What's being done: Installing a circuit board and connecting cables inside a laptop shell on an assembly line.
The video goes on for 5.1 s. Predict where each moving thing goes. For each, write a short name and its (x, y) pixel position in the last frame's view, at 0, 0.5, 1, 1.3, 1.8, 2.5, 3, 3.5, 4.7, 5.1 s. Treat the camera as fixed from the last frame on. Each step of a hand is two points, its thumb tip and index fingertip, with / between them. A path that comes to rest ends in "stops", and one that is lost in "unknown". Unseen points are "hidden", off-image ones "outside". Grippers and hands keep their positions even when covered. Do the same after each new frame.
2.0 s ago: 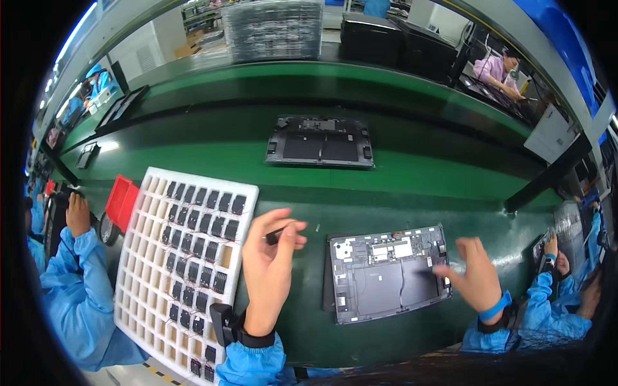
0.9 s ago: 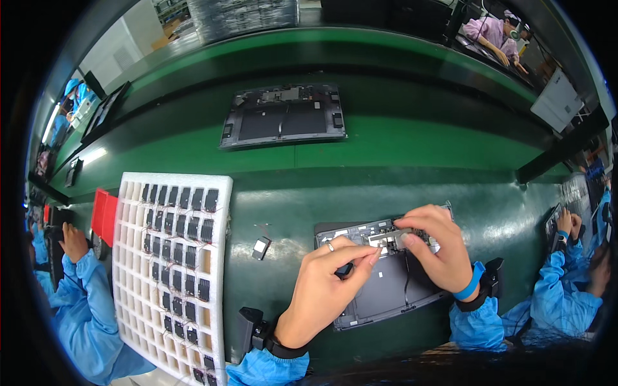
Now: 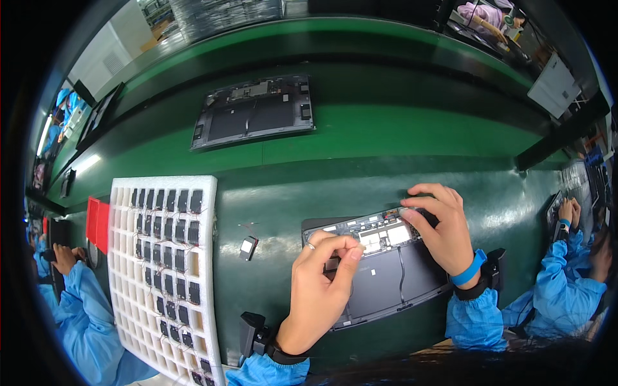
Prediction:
circuit board with metal shield: (386, 236) (387, 236) (389, 240) (383, 243) (383, 242) (395, 242) (399, 245) (398, 242) (394, 236) (392, 236)
left hand: (359, 249)/(356, 246) (354, 251)/(354, 248) (349, 248)/(347, 248) (347, 249)/(341, 247) (347, 248)/(343, 248) (351, 248)/(352, 247) (346, 267)/(361, 251) (345, 257)/(358, 251) (346, 252)/(355, 244) (346, 251)/(354, 243)
right hand: (411, 211)/(413, 195) (411, 224)/(414, 216) (402, 233)/(408, 224) (397, 239)/(407, 227) (398, 240)/(406, 227) (409, 232)/(412, 231) (413, 226)/(413, 233) (412, 226)/(414, 233) (408, 225)/(412, 227) (407, 225)/(409, 224)

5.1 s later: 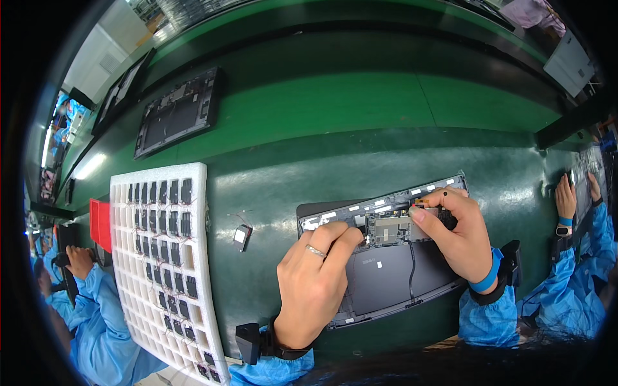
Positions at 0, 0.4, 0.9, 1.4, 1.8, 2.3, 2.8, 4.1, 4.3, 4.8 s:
circuit board with metal shield: (397, 229) (396, 231) (397, 229) (398, 222) (398, 222) (395, 226) (409, 230) (411, 236) stops
left hand: (343, 244)/(351, 237) (341, 250)/(356, 233) (340, 250)/(355, 234) (366, 279)/(383, 263) (370, 261)/(370, 260) (348, 239)/(346, 240) (351, 244)/(352, 244) (358, 254)/(363, 248) (359, 254)/(364, 249) (352, 255)/(362, 247)
right hand: (415, 215)/(419, 213) (414, 216)/(418, 210) (414, 214)/(418, 211) (390, 279)/(390, 269) (397, 282)/(389, 275) (423, 212)/(422, 195) (433, 213)/(430, 210) (433, 210)/(426, 215) stops

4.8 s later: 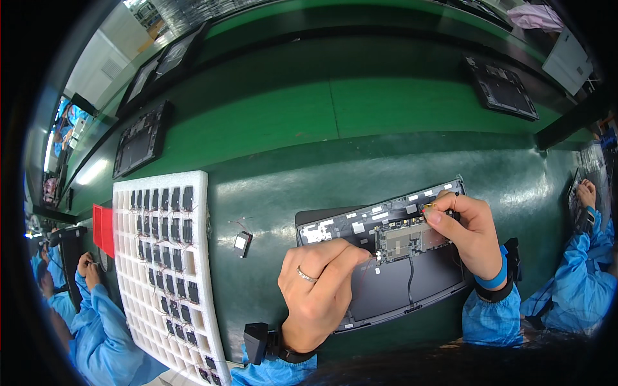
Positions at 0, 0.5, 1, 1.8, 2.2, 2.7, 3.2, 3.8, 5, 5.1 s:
circuit board with metal shield: (408, 240) (408, 241) (406, 244) (400, 247) (408, 242) (398, 232) (399, 235) (394, 229) (380, 231) (381, 231)
left hand: (350, 259)/(359, 251) (362, 258)/(363, 250) (359, 264)/(364, 259) (354, 263)/(361, 259) (373, 261)/(368, 249) (362, 248)/(353, 240) (367, 256)/(354, 251) (360, 255)/(356, 228) (355, 263)/(371, 236) (361, 265)/(374, 238)
right hand: (429, 213)/(425, 219) (429, 216)/(425, 219) (429, 224)/(426, 218) (421, 233)/(421, 224) (414, 243)/(420, 194) (438, 223)/(424, 193) (435, 233)/(435, 184) (429, 221)/(423, 192) (420, 229)/(412, 193) (420, 230)/(413, 196)

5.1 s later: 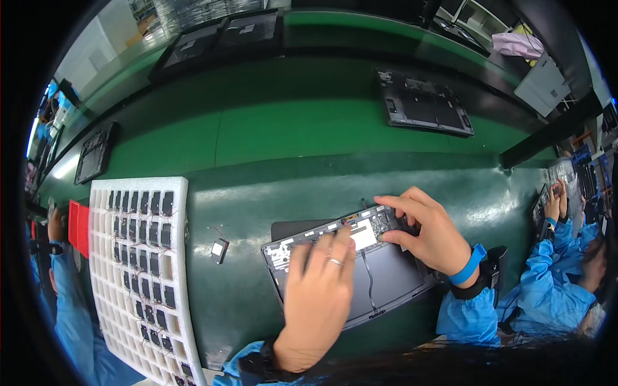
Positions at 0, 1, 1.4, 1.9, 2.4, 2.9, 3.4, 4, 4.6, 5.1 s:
gray laptop shell: (352, 270) (350, 274) (347, 276) (352, 262) (346, 276) (353, 275) (353, 276) (316, 130) (235, 106) (235, 106)
gray laptop shell: (424, 102) (424, 102) (424, 102) (424, 102) (424, 102) (393, 96) (365, 96) (455, 77) (343, 258) (334, 272)
circuit board with metal shield: (355, 236) (353, 237) (354, 225) (363, 210) (339, 199) (226, 84) stops
flat black pad: (292, 229) (292, 229) (292, 229) (292, 229) (292, 229) (292, 229) (288, 234) (363, 167) (313, 141) (313, 141)
left hand: (336, 270)/(348, 244) (356, 284)/(365, 251) (364, 283)/(365, 263) (363, 282)/(358, 246) (375, 286)/(369, 265) (406, 308)/(387, 261) (368, 313)/(375, 267) (330, 165)/(340, 135) (233, 239)/(210, 230) (221, 247)/(213, 242)
right hand: (390, 239)/(383, 208) (379, 245)/(374, 213) (373, 248)/(370, 221) (396, 255)/(405, 237) (389, 259)/(394, 219) (432, 129)/(452, 135) (395, 113)/(418, 120) (491, 131)/(483, 121) (406, 277)/(417, 245) (390, 239)/(401, 203)

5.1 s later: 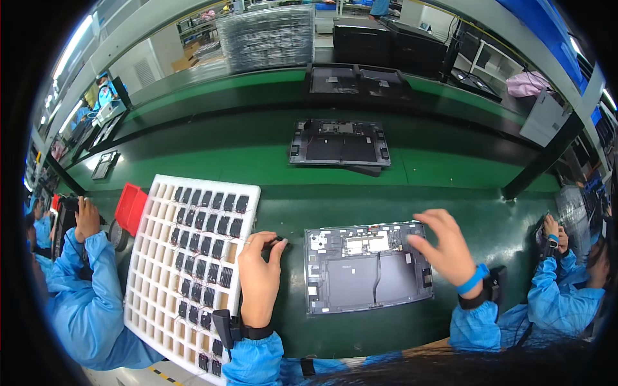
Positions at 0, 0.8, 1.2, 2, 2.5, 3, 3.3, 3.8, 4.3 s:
circuit board with metal shield: (368, 243) (368, 241) (369, 243) (370, 235) (369, 242) (366, 242) (368, 244) (380, 253) (377, 245)
left hand: (281, 244)/(274, 240) (337, 243)/(339, 236) (343, 252)/(347, 248) (361, 261)/(364, 254) (350, 249)/(347, 248) (337, 242)/(334, 239) (337, 242)/(333, 239) (346, 251)/(344, 249) (349, 249)/(346, 247)
right hand: (409, 245)/(418, 220) (375, 246)/(378, 230) (374, 250)/(373, 226) (366, 270)/(368, 259) (383, 235)/(385, 222) (376, 236)/(379, 222) (372, 246)/(375, 234) (382, 247)/(383, 245) (379, 241)/(381, 241)

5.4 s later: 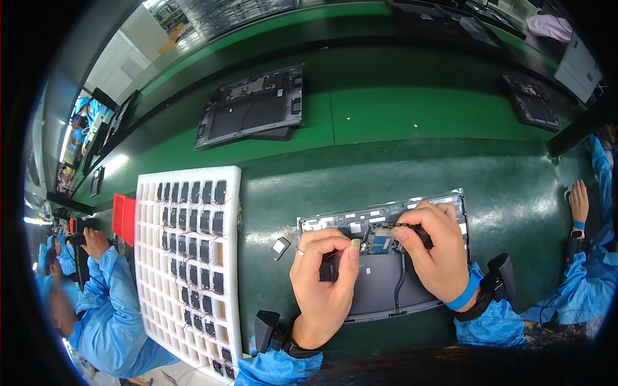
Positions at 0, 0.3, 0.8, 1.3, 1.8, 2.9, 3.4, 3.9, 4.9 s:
circuit board with metal shield: (388, 240) (390, 240) (395, 244) (395, 244) (404, 239) (396, 220) (390, 220) stops
left hand: (356, 244)/(346, 243) (356, 245)/(349, 242) (362, 255)/(366, 243) (365, 257)/(369, 247) (377, 256)/(375, 241) (367, 236)/(360, 212) (362, 235)/(357, 208) (362, 241)/(360, 219) (380, 270)/(394, 233)
right hand: (393, 233)/(401, 227) (394, 231)/(402, 225) (400, 239)/(407, 229) (398, 240)/(405, 233) (405, 236)/(432, 179) (432, 218)/(435, 189) (430, 220)/(428, 193) (429, 224)/(429, 200) (409, 208)/(412, 195)

